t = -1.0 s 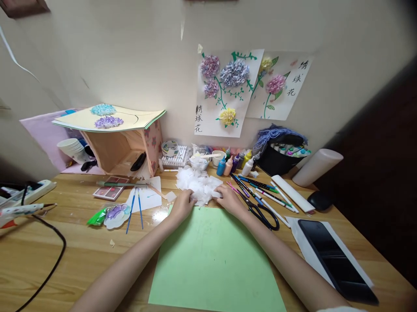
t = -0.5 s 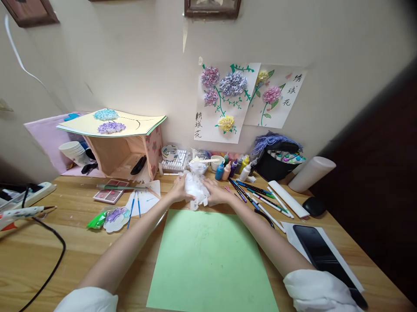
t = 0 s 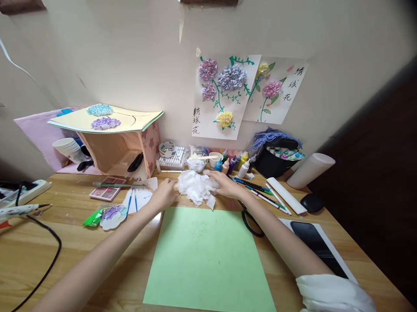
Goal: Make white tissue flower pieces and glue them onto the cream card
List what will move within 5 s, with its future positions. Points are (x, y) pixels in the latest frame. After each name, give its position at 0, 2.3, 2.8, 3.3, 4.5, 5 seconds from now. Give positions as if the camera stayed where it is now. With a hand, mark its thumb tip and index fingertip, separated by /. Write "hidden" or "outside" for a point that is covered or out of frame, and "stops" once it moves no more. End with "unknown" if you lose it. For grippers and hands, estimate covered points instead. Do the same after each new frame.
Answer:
cream card with blue and purple flowers: (108, 120) (111, 122) (104, 107) (173, 183) (195, 213) (192, 220)
left hand: (177, 194)/(180, 186) (64, 108)/(65, 111) (51, 110)/(59, 113) unknown
right hand: (217, 189)/(206, 175) (142, 115)/(146, 118) (149, 120)/(151, 122) (216, 186)/(218, 189) (227, 212)/(232, 214) (192, 220)/(189, 208)

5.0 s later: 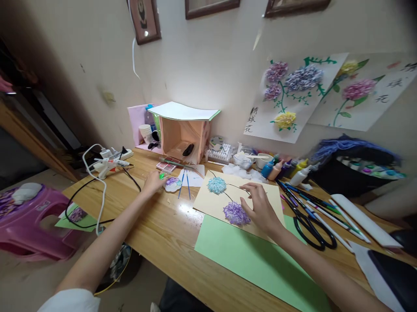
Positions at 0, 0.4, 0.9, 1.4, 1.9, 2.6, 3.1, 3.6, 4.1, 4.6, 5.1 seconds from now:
clear bag of green clay: (162, 176) (203, 185) (274, 190) (285, 184) (286, 185) (293, 185) (293, 185) (292, 183) (289, 190) (288, 192) (282, 187)
left hand: (170, 179)/(165, 176) (205, 189)/(209, 176) (278, 199)/(280, 182) (293, 200)/(295, 176) (293, 197)/(291, 178) (281, 191)/(304, 171) (281, 190)/(307, 171) (298, 205)/(297, 177) (275, 192)/(270, 198) (296, 215)/(302, 181) (283, 195)/(283, 183)
right hand: (242, 198)/(240, 188) (215, 186)/(212, 188) (290, 183)/(283, 191) (296, 187)/(295, 192) (297, 184)/(294, 191) (297, 186)/(291, 192) (296, 188)/(292, 193) (295, 184)/(299, 190) (287, 194)/(293, 199) (299, 195)/(308, 196) (298, 189)/(300, 190)

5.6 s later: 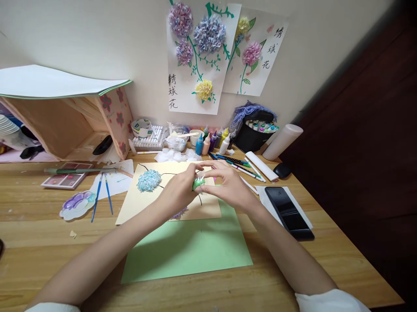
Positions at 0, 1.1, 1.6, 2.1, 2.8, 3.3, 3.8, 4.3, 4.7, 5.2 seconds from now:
clear bag of green clay: (198, 181) (184, 165) (180, 160) (174, 157) (174, 159) (189, 171) (185, 167) (183, 172) (179, 168) (182, 172)
small lump of green clay: hidden (255, 137) (204, 186) (206, 182) (211, 166) (201, 168) (205, 170) (209, 165) (209, 172) (209, 180)
left hand: (196, 186)/(201, 172) (193, 166)/(190, 162) (191, 162)/(186, 156) (187, 157)/(183, 152) (186, 158)/(182, 153) (204, 171)/(200, 168) (206, 165)/(204, 176) (203, 169)/(205, 163) (205, 166)/(210, 162) (207, 168)/(213, 166)
right hand: (198, 188)/(195, 181) (253, 137)/(244, 139) (203, 193)/(215, 194) (203, 189)/(206, 182) (210, 171)/(214, 168) (211, 160)/(201, 169) (202, 173)/(200, 167) (210, 167)/(205, 164) (211, 172)/(205, 164) (214, 178)/(208, 166)

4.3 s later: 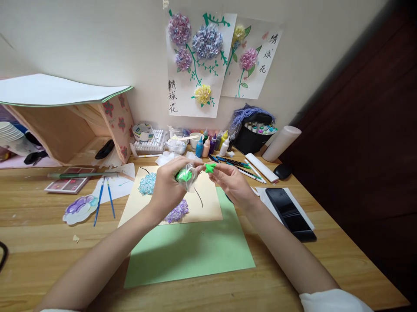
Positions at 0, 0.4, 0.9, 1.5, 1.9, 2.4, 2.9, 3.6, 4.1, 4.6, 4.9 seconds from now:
clear bag of green clay: (185, 175) (181, 171) (184, 175) (183, 178) (185, 181) (184, 182) (185, 182) (179, 174) (185, 172) (140, 148) (144, 148)
small lump of green clay: (210, 167) (210, 174) (211, 182) (210, 188) (214, 193) (212, 202) (216, 183) (204, 167) (211, 169) (209, 176) (206, 185)
left hand: (204, 172)/(206, 166) (206, 168)/(210, 165) (208, 171)/(214, 168) (208, 173)/(206, 180) (211, 178)/(215, 181) (210, 185)/(208, 188) (216, 187)/(219, 173) (205, 170)/(202, 169) (207, 169)/(210, 170) (164, 134)/(172, 138) (171, 140)/(173, 148)
right hand: (211, 170)/(206, 167) (212, 175)/(205, 166) (215, 180)/(208, 169) (214, 186)/(209, 175) (217, 189)/(214, 178) (217, 195)/(212, 187) (218, 183)/(211, 179) (210, 183)/(205, 174) (216, 174)/(217, 173) (206, 167)/(207, 177) (199, 175)/(198, 183)

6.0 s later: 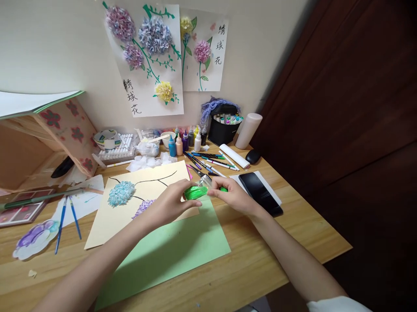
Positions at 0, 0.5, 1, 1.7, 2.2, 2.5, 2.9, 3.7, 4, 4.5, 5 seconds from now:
cream card with blue and purple flowers: (142, 199) (142, 199) (142, 199) (142, 199) (140, 202) (128, 211) (134, 210) stops
clear bag of green clay: (195, 192) (203, 186) (229, 154) (227, 161) stops
small lump of green clay: (223, 189) hidden hidden hidden hidden hidden hidden (168, 211) (173, 208) (173, 214) hidden
left hand: (204, 204)/(201, 192) (212, 178)/(210, 184) (126, 204)/(134, 202) (80, 208)/(88, 207) (102, 219)/(99, 223) (78, 230)/(71, 241) (84, 222)/(88, 230) (179, 254)/(188, 240) (174, 252)/(183, 242) stops
right hand: (206, 190)/(219, 194) (209, 186)/(216, 196) (215, 167)/(214, 166) (179, 197)/(179, 204) (181, 195)/(192, 208) (178, 200)/(176, 200) (181, 196)/(186, 216) (172, 213)/(165, 213) (176, 210)/(171, 207) (177, 217)/(166, 214) (181, 214)/(167, 208)

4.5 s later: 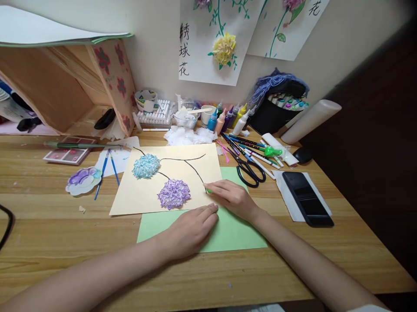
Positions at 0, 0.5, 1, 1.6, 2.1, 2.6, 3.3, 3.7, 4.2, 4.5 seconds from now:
small lump of green clay: (209, 191) hidden hidden (222, 184) (223, 183) (224, 183) (235, 184) (243, 184) (253, 180) (251, 179)
left hand: (207, 227)/(218, 221) (206, 228)/(219, 220) (207, 227)/(217, 220) (205, 228)/(218, 219) (205, 228)/(219, 219) (204, 226)/(219, 219) (239, 172)/(242, 171) (248, 179)/(252, 178) (253, 171)/(258, 170) (247, 168)/(255, 167)
right hand: (213, 195)/(202, 189) (217, 194)/(203, 184) (211, 192)/(203, 174) (224, 188)/(214, 172) (215, 184)/(208, 167) (220, 184)/(214, 168) (249, 181)/(251, 187) (249, 183)/(245, 184) (253, 182)/(248, 172) (249, 182)/(245, 169)

